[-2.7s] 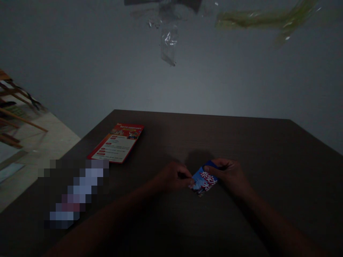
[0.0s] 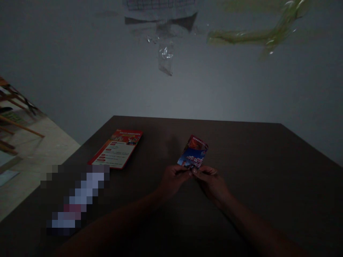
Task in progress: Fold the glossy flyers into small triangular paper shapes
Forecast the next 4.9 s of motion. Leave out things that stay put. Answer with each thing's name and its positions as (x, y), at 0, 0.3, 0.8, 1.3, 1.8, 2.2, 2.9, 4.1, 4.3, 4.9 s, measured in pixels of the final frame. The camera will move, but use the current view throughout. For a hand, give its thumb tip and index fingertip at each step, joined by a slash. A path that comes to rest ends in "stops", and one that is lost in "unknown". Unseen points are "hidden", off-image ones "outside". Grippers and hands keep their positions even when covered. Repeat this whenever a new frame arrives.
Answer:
glossy blue folded flyer: (193, 153) (192, 154) (194, 154) (194, 155) (197, 164) (192, 159) (192, 161) (188, 165) stops
left hand: (193, 173)/(192, 174) (192, 172)/(190, 177) (194, 173)/(193, 177) (194, 174)/(192, 177) (192, 181)/(190, 182) (192, 176)/(188, 180) (186, 167)/(186, 174) (190, 181)/(190, 172) (191, 185)/(190, 174) (190, 182)/(192, 178)
right hand: (194, 171)/(197, 173) (193, 173)/(194, 174) (195, 172)/(197, 176) (197, 168)/(198, 168) (215, 156)/(219, 160) (210, 161)/(207, 163) (201, 169)/(201, 167) (196, 179)/(197, 167) (197, 179)/(197, 167) (194, 182)/(194, 169)

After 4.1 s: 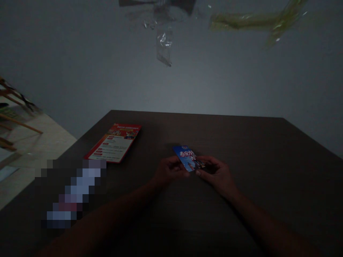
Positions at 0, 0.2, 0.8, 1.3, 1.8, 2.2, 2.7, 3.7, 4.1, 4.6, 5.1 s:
glossy blue folded flyer: (187, 158) (186, 160) (186, 159) (197, 153) (194, 158) (193, 161) (193, 163) (191, 165) stops
left hand: (189, 175)/(189, 166) (190, 178)/(189, 167) (189, 176)/(191, 172) (192, 182)/(183, 164) (189, 178)/(192, 177) (191, 187)/(194, 178) (181, 184)/(193, 177) (186, 169)/(187, 163) (187, 169)/(186, 166) (184, 167)/(179, 169) (185, 167)/(179, 168)
right hand: (196, 173)/(196, 160) (197, 173)/(196, 160) (193, 176)/(193, 163) (199, 162)/(198, 157) (198, 165)/(201, 154) (201, 167)/(198, 159) (199, 172)/(196, 169) (196, 175)/(192, 172) (195, 178)/(193, 175) stops

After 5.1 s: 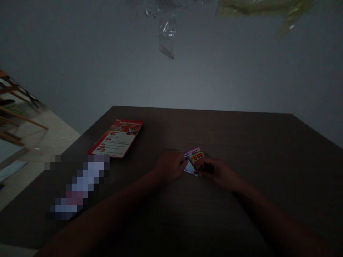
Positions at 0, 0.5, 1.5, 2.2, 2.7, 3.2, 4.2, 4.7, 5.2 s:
left hand: (188, 162)/(182, 164) (188, 162)/(182, 164) (187, 161)/(184, 161) (189, 166)/(184, 160) (178, 166)/(182, 161) (195, 175)/(191, 163) (198, 178)/(188, 166) (182, 172)/(176, 165) (174, 164)/(174, 162)
right hand: (201, 174)/(197, 170) (200, 175)/(198, 170) (201, 176)/(192, 153) (201, 177)/(192, 161) (201, 177)/(192, 161) (201, 177)/(192, 162) (205, 177)/(191, 162) (202, 176)/(192, 163) (195, 179)/(190, 161)

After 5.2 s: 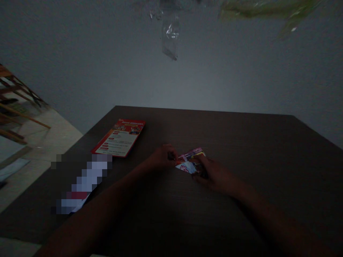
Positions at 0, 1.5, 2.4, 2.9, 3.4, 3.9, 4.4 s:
glossy blue folded flyer: (190, 161) (198, 176) (193, 161) (198, 149) (197, 147) stops
left hand: (177, 163)/(176, 161) (193, 180)/(200, 167) (192, 177)/(193, 160) (188, 158)/(191, 157) (188, 152)/(184, 158) (189, 152)/(182, 157) (189, 151)/(180, 156)
right hand: (198, 178)/(193, 160) (207, 162)/(208, 160) (211, 165)/(204, 161) (208, 159)/(208, 161) (208, 153)/(205, 155) stops

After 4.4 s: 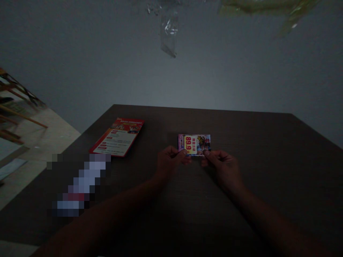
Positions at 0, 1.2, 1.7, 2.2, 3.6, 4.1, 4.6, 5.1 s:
glossy blue folded flyer: (195, 146) (194, 163) (195, 167) (196, 168) (197, 169) (199, 171) (203, 168) (205, 162)
left hand: (188, 150)/(179, 155) (196, 162)/(192, 164) (195, 162)/(195, 164) (195, 161)/(194, 165) (194, 166)/(193, 161) (197, 169)/(197, 166) (193, 166)/(191, 157) (189, 157)/(190, 154)
right hand: (206, 153)/(206, 156) (205, 163)/(204, 155) (206, 159)/(204, 157) (206, 158)/(204, 158) (206, 159)/(205, 158) (207, 159)/(207, 157) (213, 157)/(212, 154) (219, 153)/(219, 151)

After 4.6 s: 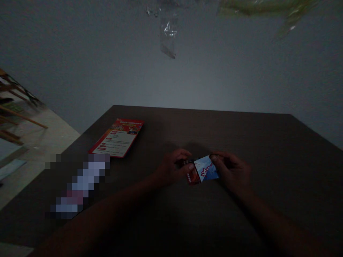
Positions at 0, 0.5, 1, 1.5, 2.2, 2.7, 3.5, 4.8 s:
glossy blue folded flyer: (202, 169) (204, 163) (202, 163) (201, 163) (201, 163) (201, 164) (201, 168) (200, 179)
left hand: (192, 167)/(191, 159) (189, 158)/(189, 155) (188, 155)/(187, 157) (187, 154)/(186, 158) (188, 156)/(185, 158) (189, 157)/(182, 150) (190, 160)/(182, 156) (197, 169)/(197, 168)
right hand: (212, 159)/(211, 156) (218, 154)/(219, 152) (217, 155)/(217, 155) (217, 154)/(216, 156) (216, 154)/(216, 156) (216, 154)/(216, 157) (208, 160)/(209, 159) (202, 170)/(201, 174)

